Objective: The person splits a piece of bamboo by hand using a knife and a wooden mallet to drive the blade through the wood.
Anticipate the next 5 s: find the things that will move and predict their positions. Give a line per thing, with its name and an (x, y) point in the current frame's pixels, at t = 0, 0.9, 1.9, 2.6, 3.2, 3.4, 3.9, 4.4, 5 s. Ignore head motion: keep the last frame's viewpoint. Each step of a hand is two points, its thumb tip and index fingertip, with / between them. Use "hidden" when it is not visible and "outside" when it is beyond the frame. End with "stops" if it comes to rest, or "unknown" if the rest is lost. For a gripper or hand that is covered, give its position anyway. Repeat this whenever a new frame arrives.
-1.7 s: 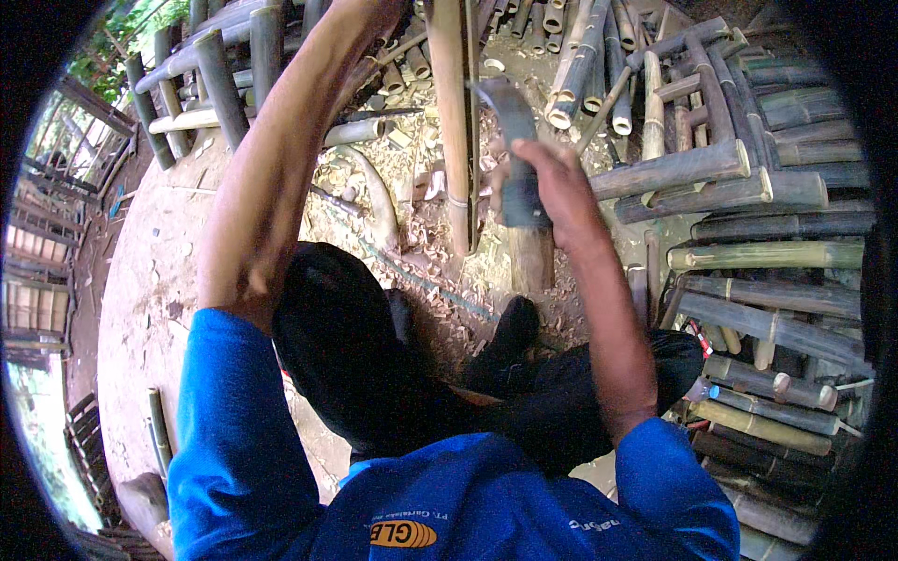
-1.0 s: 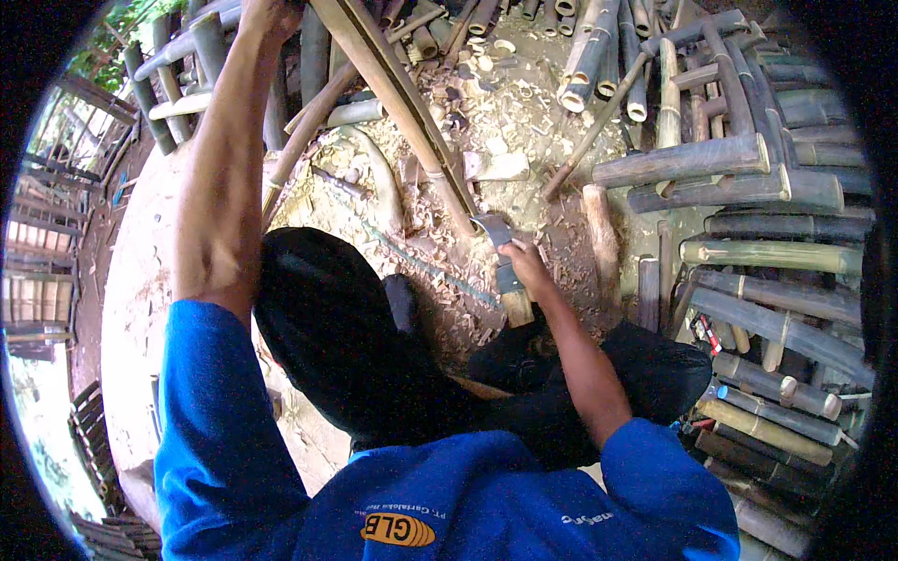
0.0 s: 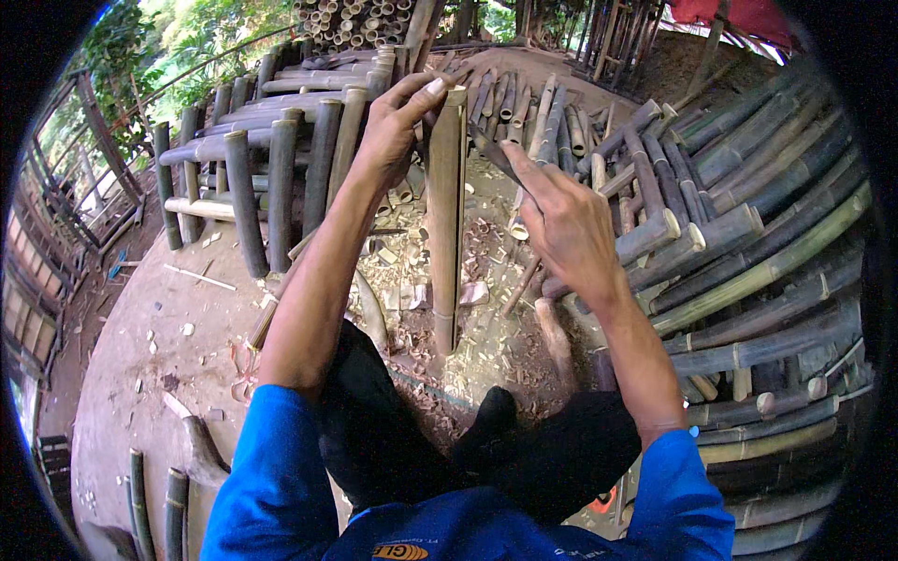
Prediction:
tan bamboo tube with a long slot: (446, 210) (445, 213) (424, 217) (372, 233) (364, 228) (407, 202) (564, 212) (554, 185) (554, 185)
machete with a black-wrapped handle: (502, 161) (516, 161) (471, 297) (459, 359) (520, 377) (520, 377) (520, 377) (520, 377) (534, 377)
reddish-brown bamboo tube: (275, 302) (275, 302) (275, 302) (275, 302) (275, 302) (275, 302) (275, 302) (275, 302) (333, 240)
left hand: (440, 87)/(451, 83) (433, 88)/(448, 84) (398, 70)/(414, 75) (292, 98)/(305, 105) (264, 93)/(272, 81) (306, 98)/(280, 83) (382, 225)/(377, 197) (367, 284)/(366, 270) (314, 307)/(297, 291)
right hand: (536, 196)/(514, 143) (515, 173)/(502, 129) (484, 313)/(467, 280) (476, 366)/(463, 347) (458, 355)/(478, 313) (462, 340)/(481, 311) (539, 263)/(556, 274) (536, 308)/(537, 292) (536, 395)/(551, 371)

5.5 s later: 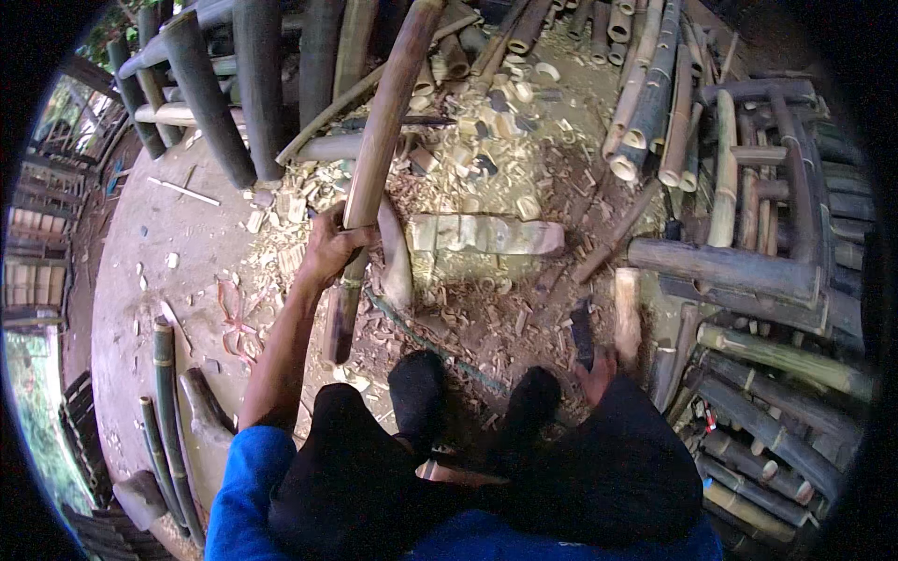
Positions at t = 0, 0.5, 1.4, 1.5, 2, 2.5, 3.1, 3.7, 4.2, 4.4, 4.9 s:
reddish-brown bamboo tube: (373, 168) (464, 282) (496, 296) stops
chisel with a round grey handle: (354, 242) (354, 242) (354, 242) (354, 242) (368, 234) (286, 254) (407, 174) (519, 148) stops
frayed wooden club mallet: (627, 316) (627, 316) (627, 316) (627, 316) (627, 316) (627, 316) (643, 315) (663, 163) stops
left hand: (373, 236)/(369, 213) (447, 221)/(473, 210) (404, 84)/(373, 64) (352, 126)/(329, 105) (355, 224)/(355, 209) (264, 186)/(276, 187) (406, 115)/(415, 109) (558, 138)/(559, 150) (575, 131)/(561, 152) (574, 135)/(557, 153) (571, 138)/(559, 156)
right hand: (575, 365)/(596, 349) (551, 336)/(534, 316) (485, 366)/(507, 339) (481, 370)/(511, 338) (491, 366)/(517, 336) (599, 326)/(612, 301) (641, 387)/(636, 356) (655, 202)/(629, 172) (643, 175)/(617, 155) stops

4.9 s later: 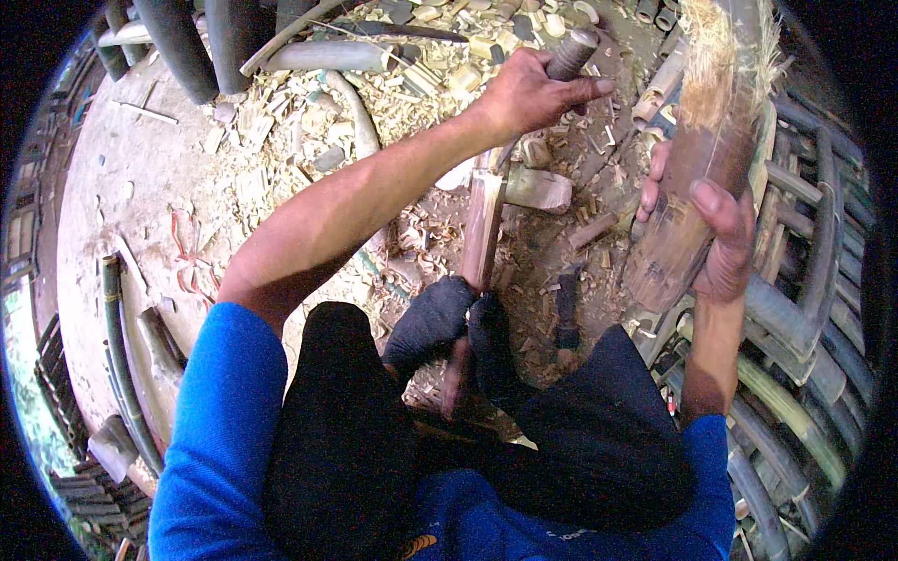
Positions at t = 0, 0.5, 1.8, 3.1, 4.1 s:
chisel with a round grey handle: (542, 94) (542, 95) (520, 88) (568, 78) (586, 125)
frayed wooden club mallet: (706, 154) (711, 155) (805, 104) (752, 196) (741, 214)
left hand: (604, 92)/(581, 108) (609, 96)/(578, 107) (567, 72)/(541, 95) (606, 83)/(603, 87) (628, 140)/(606, 144)

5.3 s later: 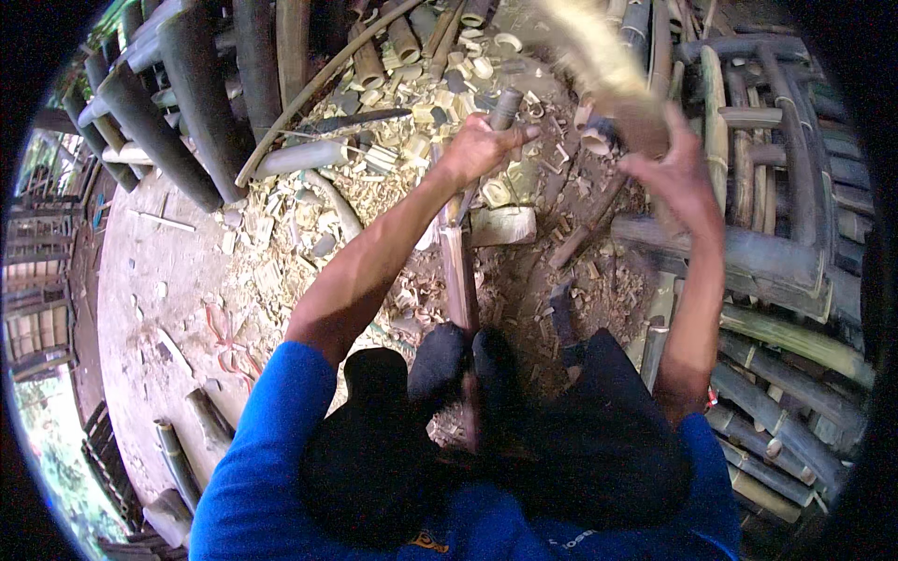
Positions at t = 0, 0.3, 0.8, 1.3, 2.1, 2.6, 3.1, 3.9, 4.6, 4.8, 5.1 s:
chisel with a round grey handle: (487, 147) (484, 141) (519, 155) (532, 153) (473, 114) (481, 115) (480, 117) (485, 127) (526, 142) (544, 143) (490, 135)
frayed wooden club mallet: (603, 63) (552, 86) (706, 111) (661, 110) (691, 131) (665, 105) (655, 119) (585, 82) (721, 108) (766, 161) (571, 96)
left hand: (533, 134)/(513, 157) (533, 134)/(510, 156) (553, 162)/(531, 156) (564, 156)/(542, 163) (515, 95)/(510, 111) (526, 109)/(525, 116) (528, 113)/(522, 121) (525, 119)/(529, 125) (537, 147)/(525, 144) (572, 155)/(558, 153) (528, 139)/(520, 132)
right hand: (631, 152)/(654, 106) (615, 188)/(629, 126) (684, 152)/(693, 129) (653, 181)/(671, 129) (668, 186)/(686, 146) (637, 146)/(659, 102) (631, 159)/(642, 124) (611, 159)/(636, 99) (697, 127)/(720, 95) (745, 163)/(760, 147) (606, 163)/(632, 118)

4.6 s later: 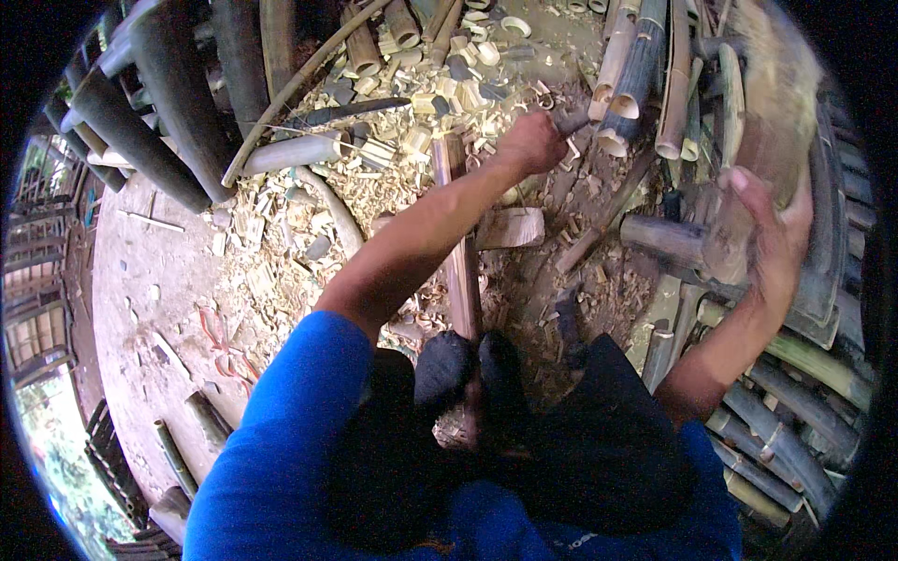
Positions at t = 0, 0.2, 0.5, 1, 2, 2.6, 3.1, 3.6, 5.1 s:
reddish-brown bamboo tube: (463, 288) (463, 288) (463, 288) (463, 288) (463, 288) (463, 288) (463, 288) (482, 295) (473, 307)
chisel with a round grey handle: (544, 140) (569, 144) (512, 138) (531, 143) (516, 179) (528, 161) (382, 188) (363, 249) (363, 249)
frayed wooden club mallet: (765, 140) (799, 200) (612, 120) (715, 202) (602, 193) (687, 248) (530, 147) (518, 138) (518, 138)
left hand: (556, 146)/(542, 141) (594, 159)/(578, 155) (551, 143)/(542, 132) (553, 151)/(535, 139) (555, 179)/(554, 179) (548, 166)/(535, 159) (403, 169)/(384, 175) (438, 200)/(447, 201) (476, 243)/(467, 249)
right hand: (744, 164)/(766, 127) (783, 206)/(796, 185) (639, 184)/(669, 135) (691, 240)/(713, 179) (630, 229)/(669, 166) (666, 281)/(681, 228) (532, 166)/(560, 135) (474, 132)/(477, 135) (462, 167)/(475, 171)

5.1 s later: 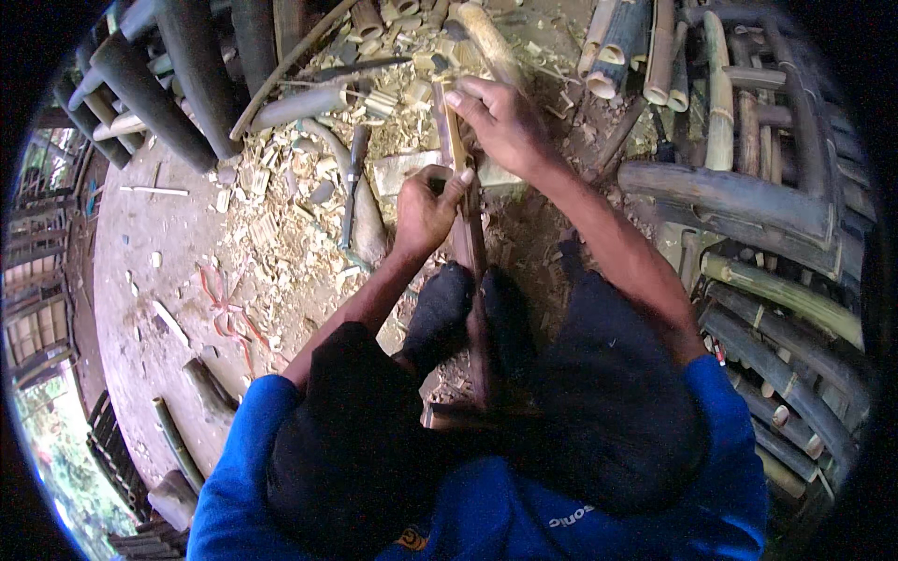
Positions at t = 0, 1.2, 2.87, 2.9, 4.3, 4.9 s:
reddish-brown bamboo tube: (467, 231) (462, 176) stops
chisel with a round grey handle: (354, 182) (350, 169) (438, 70) (438, 74) (502, 71) (496, 73)
frayed wooden club mallet: (488, 46) (509, 62) outside outside (749, 121) (701, 67)
left hand: (466, 172)/(458, 184) (356, 167)/(337, 161) (465, 52)/(462, 75) (467, 57)/(463, 78) (552, 76)/(523, 88) (545, 80)/(518, 94)
right hand: (446, 89)/(459, 100) (522, 104)/(549, 89) (533, 43)/outside (536, 49)/outside (748, 145)/(733, 117) (678, 51)/(690, 32)

